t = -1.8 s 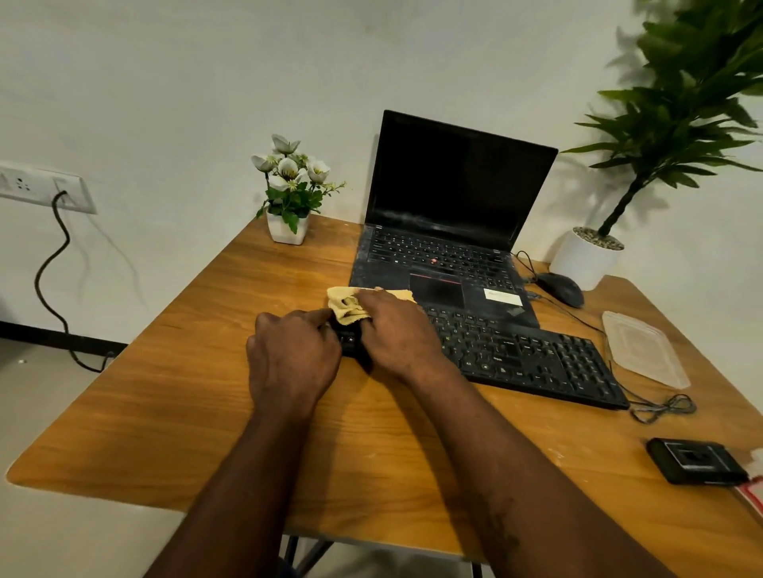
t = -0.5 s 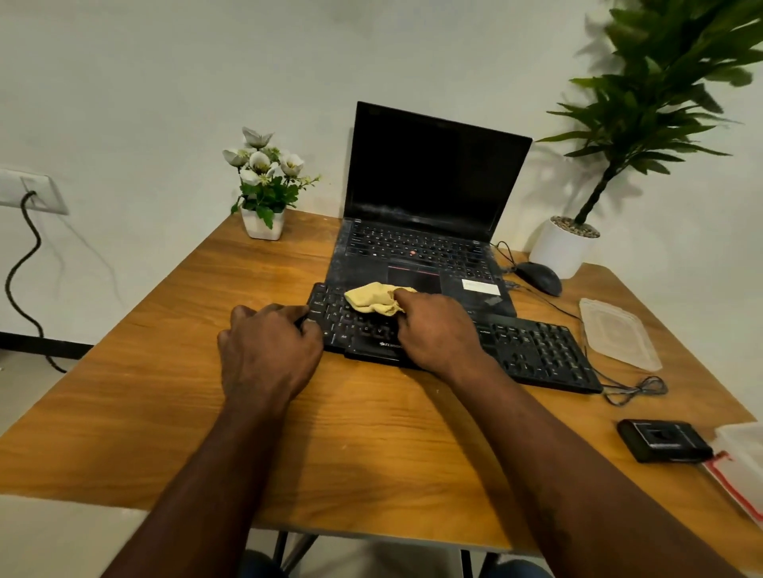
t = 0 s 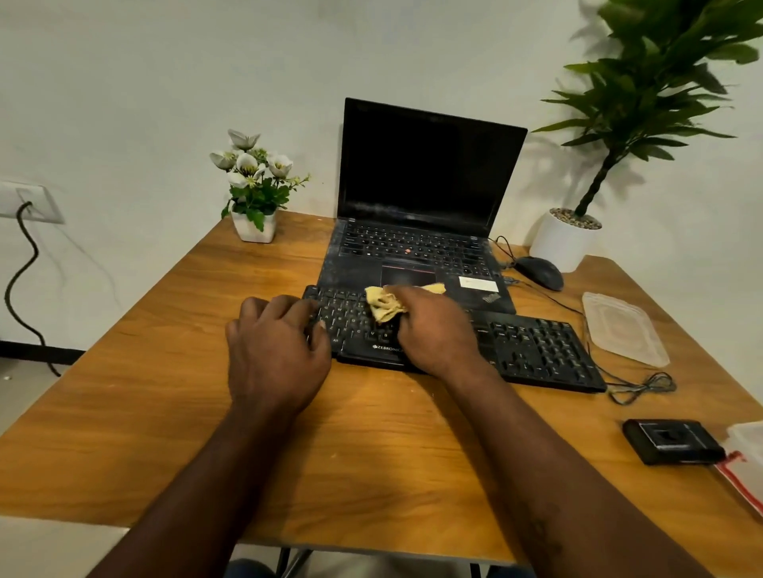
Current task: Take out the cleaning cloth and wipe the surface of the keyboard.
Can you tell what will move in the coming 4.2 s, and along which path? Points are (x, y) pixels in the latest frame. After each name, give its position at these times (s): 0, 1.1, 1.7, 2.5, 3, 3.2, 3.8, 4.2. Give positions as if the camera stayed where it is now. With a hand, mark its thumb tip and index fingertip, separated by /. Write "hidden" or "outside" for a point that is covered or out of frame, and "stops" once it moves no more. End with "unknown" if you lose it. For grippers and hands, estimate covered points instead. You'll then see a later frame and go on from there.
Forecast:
yellow cleaning cloth: (390, 301) (502, 306) (471, 304) (458, 308) (491, 310) (449, 314) (504, 307) (491, 308)
black wired keyboard: (448, 338) (433, 335) (435, 334) (428, 343) (409, 349) stops
left hand: (322, 321)/(313, 303) (416, 332)/(389, 297) (445, 373)/(431, 309) (460, 381)/(439, 311) (467, 386)/(430, 300) stops
right hand: (405, 315)/(387, 283) (523, 314)/(512, 304) (492, 309)/(483, 294) (480, 313)/(467, 309) (510, 315)/(503, 307) (471, 315)/(464, 313) (524, 309)/(519, 311) (509, 306)/(504, 316)

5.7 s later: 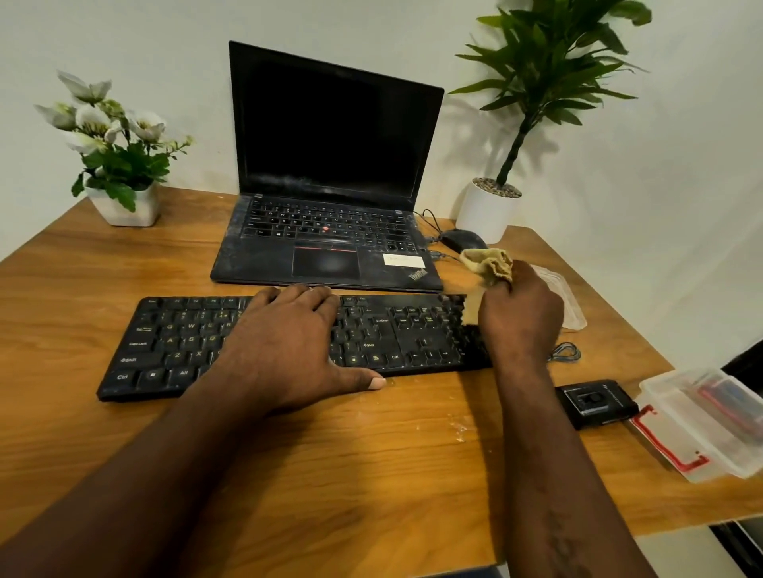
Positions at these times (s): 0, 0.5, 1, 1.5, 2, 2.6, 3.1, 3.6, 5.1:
yellow cleaning cloth: (485, 272) (445, 296) (465, 335) (452, 347) (433, 299) (423, 336) (416, 338) (452, 272) (478, 367)
right hand: (508, 279)/(499, 268) (462, 307)/(452, 285) (479, 364)/(466, 320) (458, 373)/(448, 323) (431, 318)/(434, 284) (431, 348)/(431, 333) (429, 349)/(429, 351) (455, 270)/(472, 245) (458, 321)/(460, 334)

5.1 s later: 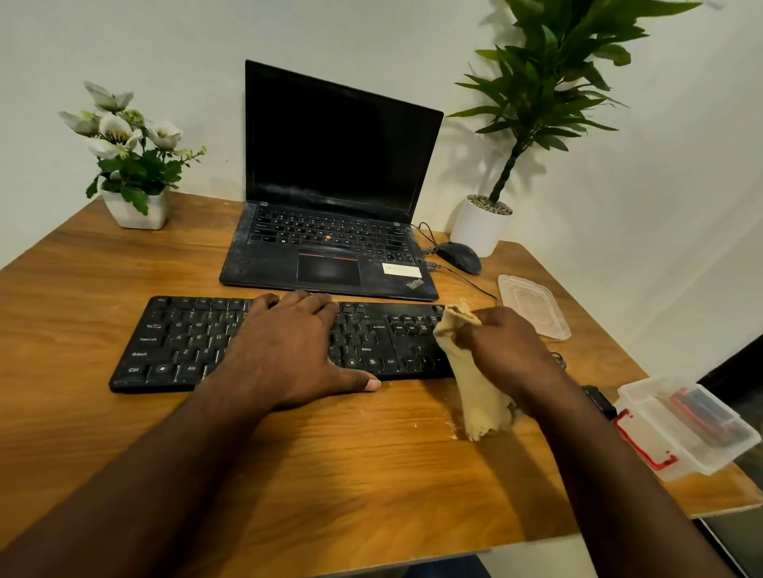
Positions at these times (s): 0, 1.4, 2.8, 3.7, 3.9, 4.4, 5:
yellow cleaning cloth: (472, 369) (384, 304) (467, 385) (402, 360) (409, 365) (379, 326) (388, 312)
right hand: (454, 327)/(457, 339) (391, 315)/(381, 289) (470, 405)/(468, 356) (410, 368)/(401, 324) (418, 375)/(408, 332) (386, 322)/(383, 292) (402, 313)/(391, 284)

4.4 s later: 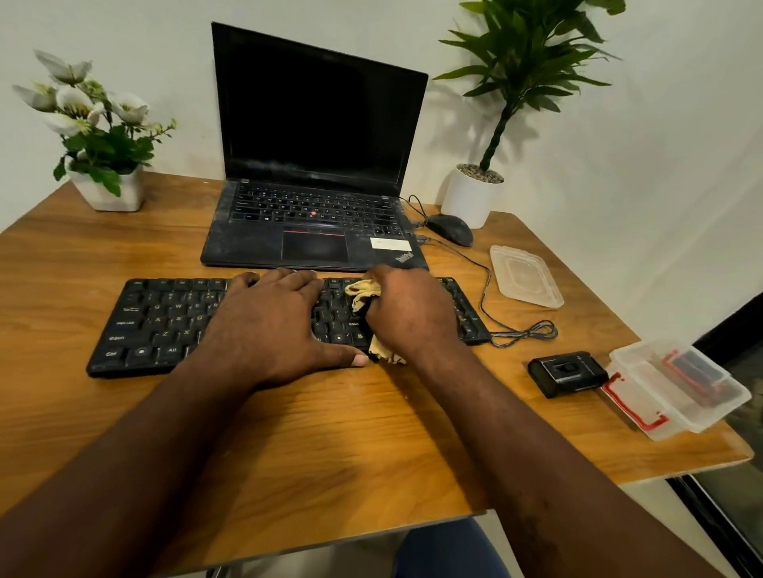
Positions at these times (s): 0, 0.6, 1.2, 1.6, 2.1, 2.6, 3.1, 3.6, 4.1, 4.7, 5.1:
yellow cleaning cloth: (366, 300) (376, 286) (377, 285) (400, 328) (448, 355) (419, 355) (347, 327) (162, 355) (123, 278) (92, 326) (168, 234)
left hand: (371, 351)/(323, 269) (370, 351)/(322, 269) (369, 350)/(323, 271) (368, 352)/(322, 269) (369, 351)/(322, 268) (350, 354)/(310, 260) (183, 374)/(103, 307) (139, 367)/(103, 312) (148, 359)/(78, 318) (140, 358)/(85, 355) (144, 359)/(68, 306)
right hand: (373, 296)/(369, 265) (390, 287)/(378, 258) (390, 282)/(369, 254) (416, 327)/(383, 299) (461, 360)/(445, 320) (431, 329)/(437, 303) (345, 351)/(352, 315) (137, 372)/(139, 324) (124, 282)/(130, 267) (67, 332)/(76, 329) (161, 223)/(159, 206)

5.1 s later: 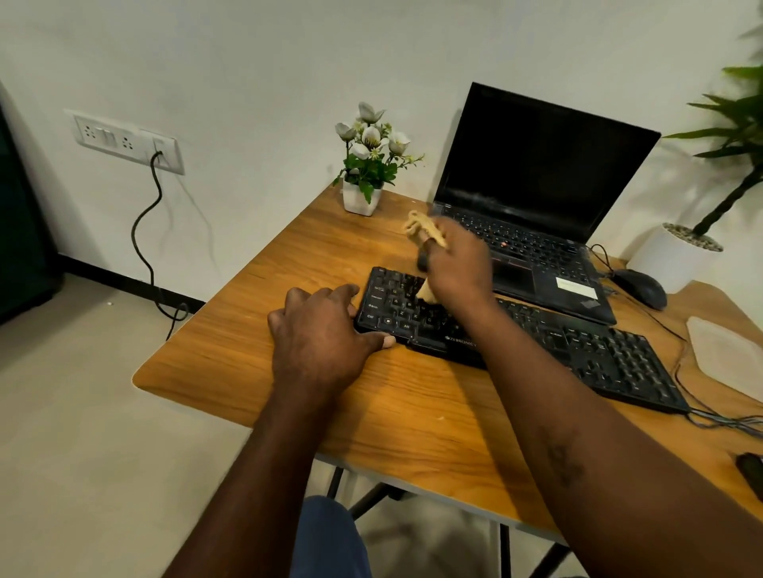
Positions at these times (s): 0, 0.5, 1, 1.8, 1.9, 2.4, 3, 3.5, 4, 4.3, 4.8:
yellow cleaning cloth: (423, 241) (448, 291) (479, 292) (494, 298) (495, 299) (392, 275) (427, 317) (514, 349) (500, 299) (413, 285) (509, 306)
left hand: (396, 327)/(354, 276) (401, 326)/(363, 281) (402, 326)/(366, 280) (403, 326)/(366, 281) (403, 325)/(366, 281) (388, 326)/(369, 291) (388, 321)/(366, 281) stops
right hand: (425, 233)/(421, 220) (455, 295)/(453, 284) (484, 297)/(484, 292) (499, 305)/(497, 285) (499, 308)/(501, 288) (375, 289)/(370, 271) (403, 347)/(391, 309) (502, 375)/(489, 333) (484, 307)/(481, 305) (402, 299)/(399, 280) (514, 313)/(514, 314)

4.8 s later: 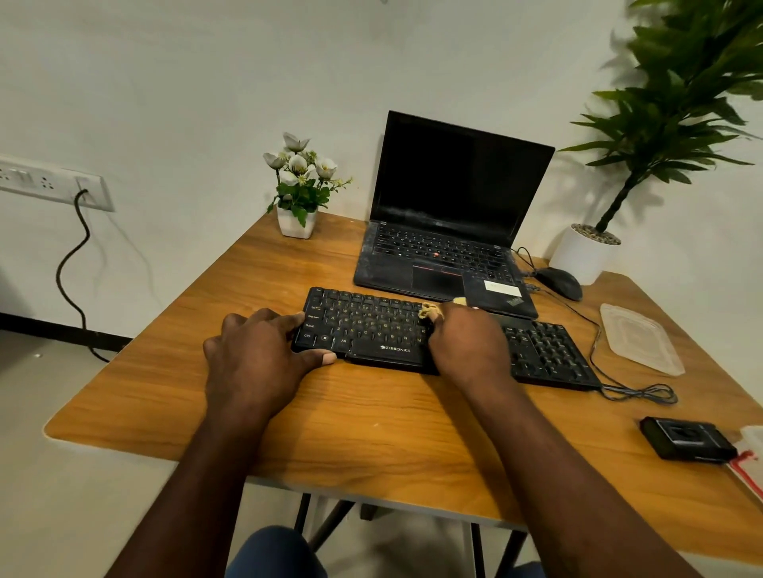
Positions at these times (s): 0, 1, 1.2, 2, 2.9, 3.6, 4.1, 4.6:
yellow cleaning cloth: (435, 311) (378, 310) (380, 308) (432, 302) (303, 324) (370, 348) (293, 310) (384, 285)
left hand: (334, 342)/(299, 303) (335, 343)/(299, 305) (334, 341)/(297, 302) (333, 341)/(297, 302) (316, 340)/(301, 322) (332, 342)/(297, 303) (316, 339)/(298, 327) (347, 341)/(322, 296)
right hand: (439, 318)/(441, 319) (396, 296)/(382, 285) (371, 326)/(382, 287) (440, 321)/(437, 283) (315, 354)/(298, 308) (383, 378)/(368, 345) (314, 329)/(299, 298) (396, 293)/(386, 268)

